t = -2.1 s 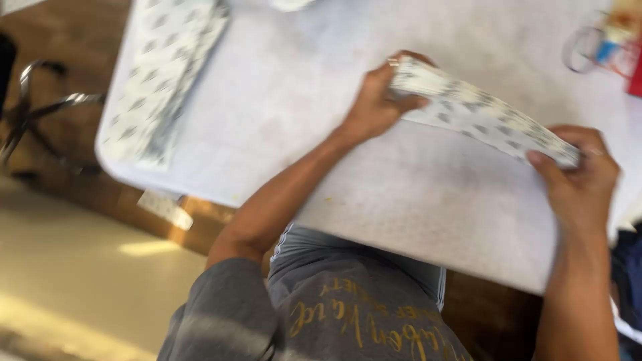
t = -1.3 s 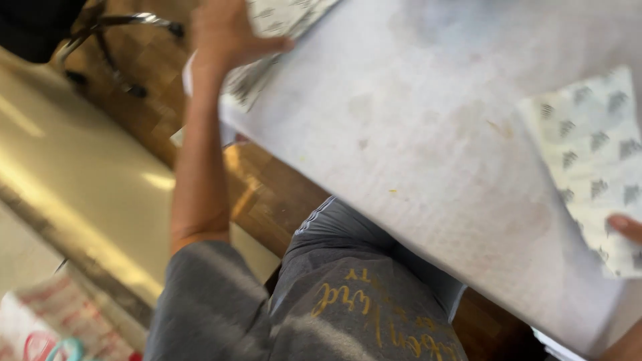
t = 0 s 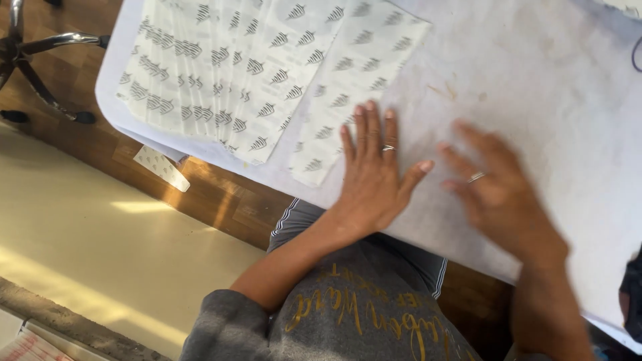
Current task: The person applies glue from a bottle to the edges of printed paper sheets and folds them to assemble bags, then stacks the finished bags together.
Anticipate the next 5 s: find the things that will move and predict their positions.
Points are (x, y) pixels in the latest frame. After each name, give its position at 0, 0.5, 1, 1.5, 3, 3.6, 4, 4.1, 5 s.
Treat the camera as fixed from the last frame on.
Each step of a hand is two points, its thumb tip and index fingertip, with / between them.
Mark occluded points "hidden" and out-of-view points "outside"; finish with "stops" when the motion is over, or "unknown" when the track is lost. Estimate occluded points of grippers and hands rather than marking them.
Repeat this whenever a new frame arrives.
tapered printed paper sleeve: (353, 85) (407, 101) (463, 148) (464, 165) (615, 233) stops
tapered printed paper sleeve: hidden hidden hidden hidden (474, 156) (479, 179) stops
left hand: (425, 163)/(388, 110) (358, 173)/(370, 145) (431, 245)/(442, 220) (441, 244)/(443, 240) (473, 209)/(467, 160) (447, 255)/(456, 247) (457, 248)/(455, 246) (453, 252)/(449, 249) (440, 236)/(459, 230)
right hand: (451, 179)/(448, 143) (359, 223)/(363, 184) (433, 242)/(449, 222) (449, 246)/(452, 247) (522, 271)/(533, 257) (459, 258)/(466, 255) (466, 246)/(469, 253) (464, 251)/(468, 255) (466, 245)/(475, 252)

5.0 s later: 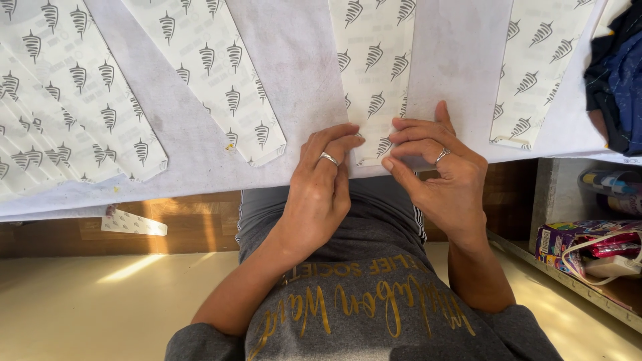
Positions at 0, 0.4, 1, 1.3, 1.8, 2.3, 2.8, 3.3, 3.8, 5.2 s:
tapered printed paper sleeve: (374, 68) (377, 66) (480, 55) (486, 52) (492, 50) stops
tapered printed paper sleeve: (213, 72) (213, 72) (213, 72) (213, 72) (334, 55) (359, 71) (361, 74) (384, 58) (437, 52) (437, 52)
left hand: (348, 159)/(362, 141) (355, 152)/(374, 132) (443, 144)/(483, 116) (443, 143)/(487, 125) (332, 145)/(356, 104) (362, 176)/(362, 165) (351, 160)/(361, 152) (370, 155)/(389, 123) (408, 149)/(433, 117) (385, 164)/(376, 137)
right hand: (383, 153)/(393, 157) (406, 151)/(402, 149) (535, 137)/(535, 124) (539, 138)/(539, 121) (469, 152)/(477, 134) (380, 172)/(382, 166) (381, 157)/(387, 161) (464, 148)/(467, 136) (476, 144)/(478, 132) (410, 160)/(414, 145)

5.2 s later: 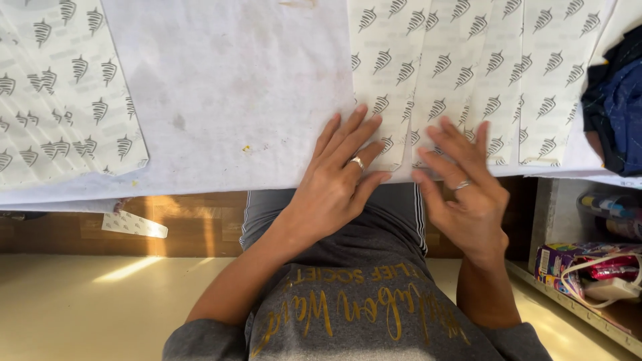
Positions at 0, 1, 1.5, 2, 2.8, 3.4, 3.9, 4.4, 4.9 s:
tapered printed paper sleeve: (384, 68) (373, 77) (362, 74) (370, 76) stops
tapered printed paper sleeve: hidden hidden (140, 66) (329, 68) (327, 80) (322, 79) (322, 69) (340, 73) (338, 70)
tapered printed paper sleeve: hidden hidden hidden hidden hidden hidden (129, 72) (266, 67) (265, 68)
left hand: (390, 171)/(383, 145) (364, 164)/(377, 151) (245, 124)/(173, 92) (386, 168)/(356, 110) (323, 178)/(325, 167) (318, 163)/(322, 152) (236, 130)/(170, 101) (339, 157)/(301, 110) (337, 168)/(299, 114)
right hand: (414, 168)/(419, 154) (397, 159)/(399, 163) (399, 163)/(376, 154) (400, 162)/(380, 148) (341, 173)/(341, 169) (342, 165)/(338, 160) (353, 166)/(332, 157) (358, 163)/(337, 152) (355, 165)/(333, 156)

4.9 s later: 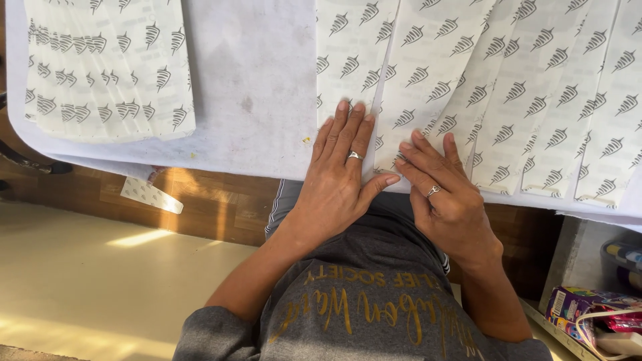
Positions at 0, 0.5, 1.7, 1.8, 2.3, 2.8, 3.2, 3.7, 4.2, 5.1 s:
tapered printed paper sleeve: (349, 68) (344, 73) (362, 68) (358, 68) (356, 64) (352, 57) (344, 51) (356, 76) stops
left hand: (398, 175)/(372, 117) (375, 188)/(359, 135) (372, 175)/(367, 117) (371, 178)/(366, 113) (353, 141)/(364, 108) (353, 129)/(366, 96) (353, 110)/(360, 67) (364, 148)/(375, 101) (342, 177)/(343, 161) (346, 163)/(339, 161)
right hand: (414, 175)/(396, 162) (418, 175)/(399, 164) (386, 184)/(396, 157) (386, 184)/(397, 155) (400, 178)/(414, 152) (397, 168)/(396, 165) (398, 167)/(397, 164) (397, 167)/(398, 163) (368, 175)/(373, 163) (356, 163)/(361, 167)

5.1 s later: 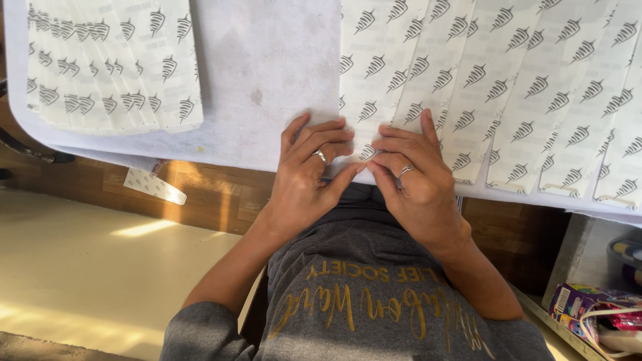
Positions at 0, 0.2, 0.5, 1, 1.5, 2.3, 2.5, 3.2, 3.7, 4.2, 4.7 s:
tapered printed paper sleeve: hidden hidden hidden (228, 31) (321, 54) (319, 60) stops
tapered printed paper sleeve: hidden hidden hidden (163, 55) (163, 55) (163, 55) (163, 55) (173, 55) (241, 59) (239, 67) (243, 68)
left hand: (358, 158)/(351, 156) (352, 158)/(351, 149) (256, 104)/(254, 92) (229, 88)/(235, 75) (320, 132)/(335, 105) (300, 159)/(302, 150) (300, 147)/(298, 140) (217, 93)/(204, 61) (268, 124)/(272, 88) (257, 160)/(254, 139) (257, 156)/(255, 144)
right hand: (369, 158)/(374, 163) (371, 161)/(369, 157) (370, 161)/(368, 155) (373, 161)/(368, 154) (371, 161)/(366, 153) (317, 158)/(320, 156) (318, 148)/(320, 150) (323, 151)/(319, 147) (321, 151)/(317, 147) (267, 164)/(270, 155) (266, 156)/(269, 152)

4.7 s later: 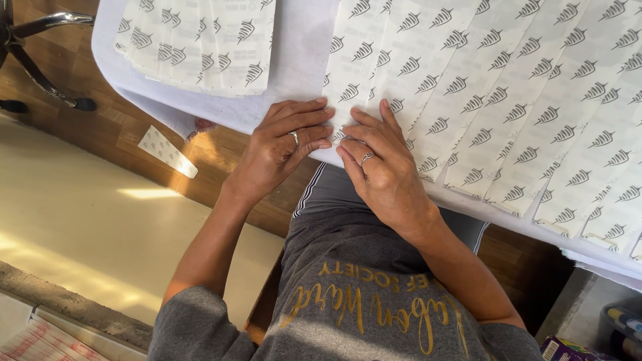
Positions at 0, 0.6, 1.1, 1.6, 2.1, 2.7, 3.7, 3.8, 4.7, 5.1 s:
tapered printed paper sleeve: hidden hidden outside (265, 5) (317, 37) (316, 38) (314, 37) (316, 35) stops
tapered printed paper sleeve: hidden hidden hidden hidden hidden hidden hidden (177, 14) (274, 24) (273, 28)
left hand: (331, 142)/(332, 131) (321, 125)/(333, 124) (213, 60)/(222, 37) (258, 66)/(267, 38) (307, 129)/(298, 84) (288, 126)/(284, 114) (218, 66)/(217, 52) (197, 36)/(173, 22) (275, 84)/(275, 71) (246, 113)/(248, 97)
right hand: (339, 144)/(343, 142) (345, 138)/(348, 135) (348, 139)/(344, 140) (349, 139)/(344, 139) (349, 139)/(338, 135) (289, 129)/(299, 122) (302, 122)/(302, 123) (301, 122)/(303, 122) (299, 123)/(293, 115) (282, 116)/(278, 108)

